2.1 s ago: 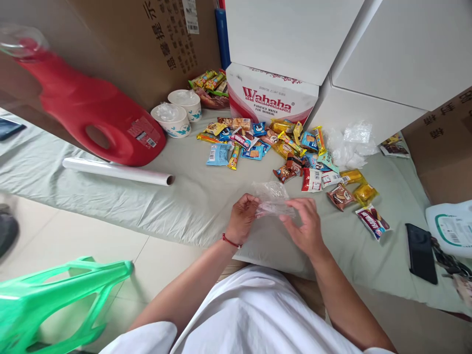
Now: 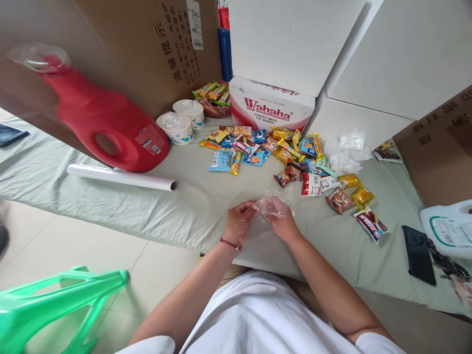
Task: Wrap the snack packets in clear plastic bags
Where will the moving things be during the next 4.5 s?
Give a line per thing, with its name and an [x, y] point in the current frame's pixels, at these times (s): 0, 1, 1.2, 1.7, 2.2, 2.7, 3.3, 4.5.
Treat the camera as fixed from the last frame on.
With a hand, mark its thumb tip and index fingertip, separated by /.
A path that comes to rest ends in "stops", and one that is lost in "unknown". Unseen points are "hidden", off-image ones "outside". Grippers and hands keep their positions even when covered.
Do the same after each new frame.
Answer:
clear plastic sheet: [274, 206] [263, 220] [265, 215] [268, 213] [264, 212] stops
maroon and white snack packet: [246, 147] [246, 147] [246, 147] [246, 147] [240, 144] [264, 186] [250, 206] [250, 206]
blue snack packet: [254, 157] [254, 157] [254, 157] [254, 157] [254, 157] [254, 157] [252, 155] [259, 206]
left hand: [259, 205]/[255, 206] [239, 190]/[239, 199] [238, 191]/[239, 199] [238, 199]/[235, 192] [244, 197]/[243, 186] [247, 201]/[243, 188] [241, 201]/[241, 189] [232, 205]/[230, 192]
right hand: [262, 208]/[262, 210] [264, 205]/[258, 198] [253, 195]/[255, 198] [256, 175]/[258, 179] [246, 154]/[247, 139] [267, 173]/[263, 178] [254, 159]/[256, 150] [269, 205]/[254, 205]

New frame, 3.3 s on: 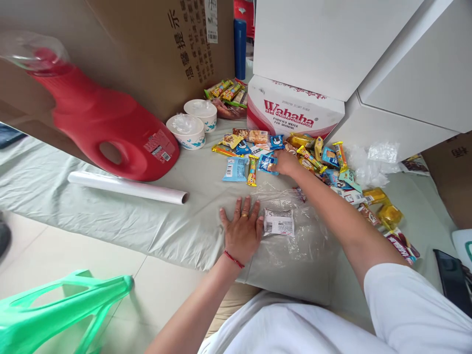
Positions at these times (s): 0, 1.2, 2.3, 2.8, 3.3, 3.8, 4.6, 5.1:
clear plastic sheet: [291, 239] [291, 239] [291, 239] [283, 241] [286, 229] [281, 222] [287, 221] [294, 220]
maroon and white snack packet: [279, 223] [279, 223] [279, 223] [279, 223] hidden hidden hidden [281, 244]
blue snack packet: [268, 163] [282, 227] [287, 232] [277, 223] [278, 222] [273, 222] [272, 220] [271, 217]
left hand: [260, 218]/[258, 202] [249, 223]/[246, 206] [246, 223]/[243, 208] [241, 249]/[256, 246] [271, 255]/[289, 257] [252, 219]/[252, 225] [248, 205]/[247, 211] [265, 247]/[282, 242]
right hand: [270, 168]/[273, 158] [293, 226]/[276, 225] [290, 222]/[280, 223] [277, 238]/[273, 226] [287, 237]/[272, 229] [281, 233]/[270, 229] [271, 238]/[265, 225] [276, 223]/[269, 227]

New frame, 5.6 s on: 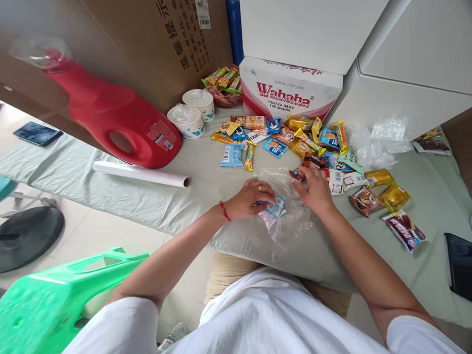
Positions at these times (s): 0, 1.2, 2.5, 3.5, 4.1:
clear plastic sheet: [286, 211] [265, 213] [259, 208] [271, 214] [292, 210]
maroon and white snack packet: [269, 216] hidden hidden hidden [294, 212]
blue snack packet: [275, 206] [257, 211] [258, 208] [266, 212] hidden
left hand: [269, 206]/[277, 208] [259, 211]/[264, 202] [246, 200]/[245, 203] [263, 208]/[254, 205] [296, 242]/[310, 238]
right hand: [290, 181]/[293, 175] [265, 225]/[261, 228] [261, 225]/[249, 219] [290, 227]/[292, 226] [304, 228]/[294, 213]

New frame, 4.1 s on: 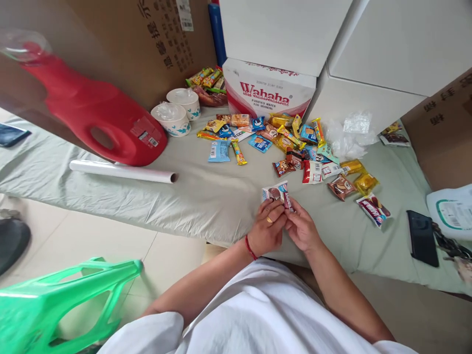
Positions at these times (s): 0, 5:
white paper cup with blue print: [173, 120] [223, 131]
crumpled clear plastic wad: [168, 111] [224, 134]
left hand: [280, 224]/[292, 218] [214, 151]/[222, 153]
right hand: [286, 210]/[278, 198] [323, 161]/[320, 149]

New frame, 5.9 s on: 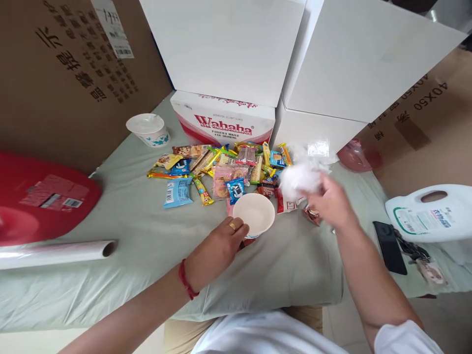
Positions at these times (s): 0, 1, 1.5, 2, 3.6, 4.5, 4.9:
white paper cup with blue print: [253, 215] [374, 168] [365, 160] [357, 154] stops
white paper cup with blue print: [150, 130] [150, 130] [150, 130] [177, 148] [298, 237] [303, 243] [390, 139]
crumpled clear plastic wad: [300, 180] [309, 157] stops
clear plastic sheet: [146, 124] [146, 124] [146, 124] [180, 148] [315, 173] stops
left hand: [238, 236]/[247, 242] [277, 235]/[286, 218] [144, 150]/[140, 148] [171, 172]/[180, 170] [284, 263]/[293, 260] [288, 251]/[297, 255] [258, 244]/[266, 240]
right hand: [295, 190]/[297, 174] [369, 191]/[367, 190] unknown

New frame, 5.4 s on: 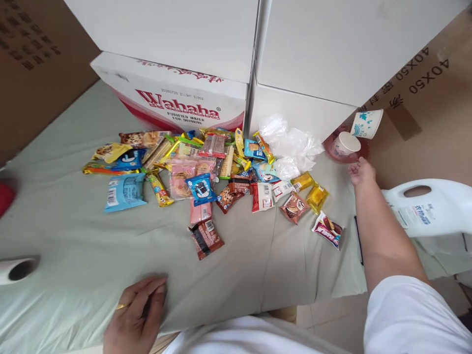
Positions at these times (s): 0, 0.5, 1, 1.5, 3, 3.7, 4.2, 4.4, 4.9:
white paper cup with blue print: [367, 124] [346, 133] stops
clear plastic sheet: [286, 167] [286, 167] [263, 201] [218, 259] [211, 279] [225, 280] [230, 267] [219, 283] [219, 311]
left hand: [158, 290]/[165, 281] [163, 290]/[170, 282] [174, 309]/[185, 296] [181, 259]/[183, 258] [195, 256]/[197, 263] [177, 289]/[183, 291] [234, 276]/[236, 276] [192, 259]/[194, 261] [157, 289]/[164, 283]
right hand: [352, 148]/[350, 151] [332, 160]/[324, 158] [272, 195]/[278, 198] [245, 249]/[252, 246] [245, 263]/[249, 238] [259, 247]/[263, 243] [239, 285]/[248, 246] [255, 272]/[259, 260] [291, 276]/[289, 267]

